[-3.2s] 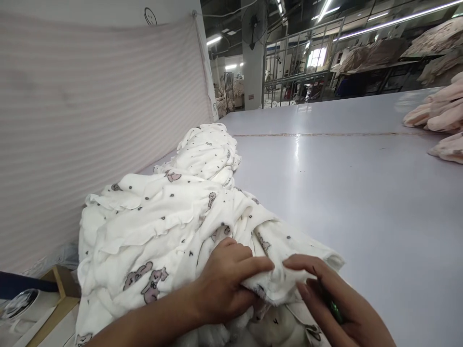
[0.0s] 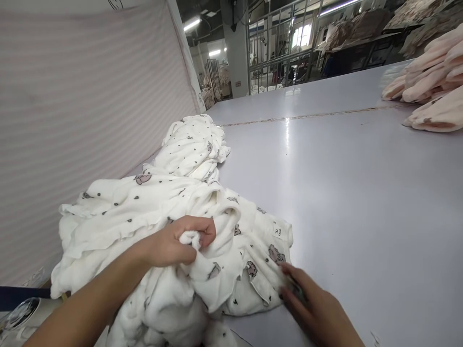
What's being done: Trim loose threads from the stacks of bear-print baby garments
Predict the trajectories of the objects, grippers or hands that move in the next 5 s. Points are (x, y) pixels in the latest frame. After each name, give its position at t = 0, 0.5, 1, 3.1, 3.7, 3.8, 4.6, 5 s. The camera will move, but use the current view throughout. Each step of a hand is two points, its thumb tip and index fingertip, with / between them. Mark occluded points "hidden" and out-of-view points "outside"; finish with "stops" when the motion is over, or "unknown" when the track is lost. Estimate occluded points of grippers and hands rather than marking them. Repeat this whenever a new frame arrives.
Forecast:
green thread snips: (295, 289) (283, 313) (293, 276) hidden (445, 343) outside hidden hidden
left hand: (194, 265)/(204, 257) (239, 285)/(243, 276) (224, 272)/(225, 271) unknown
right hand: (287, 285)/(284, 270) (262, 298)/(256, 293) (273, 268)/(266, 251) unknown

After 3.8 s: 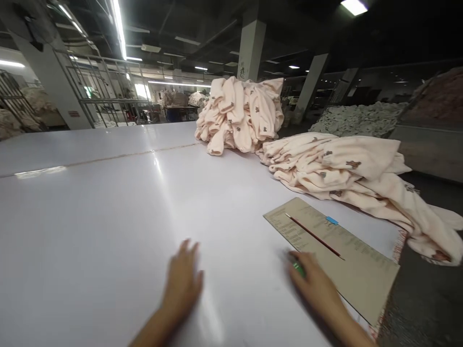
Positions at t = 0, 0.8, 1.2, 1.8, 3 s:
green thread snips: (297, 266) (331, 233) stops
red pencil: (315, 236) (360, 225) (354, 237) (348, 236) (318, 225)
left hand: (191, 270)/(193, 249) (336, 310)/(339, 287) (345, 298)/(337, 285) (346, 297)/(338, 284) (349, 310)/(340, 287)
right hand: (289, 263)/(290, 255) (325, 241)/(329, 245) (313, 237)/(321, 254) (309, 238)/(322, 254) (314, 233)/(318, 241)

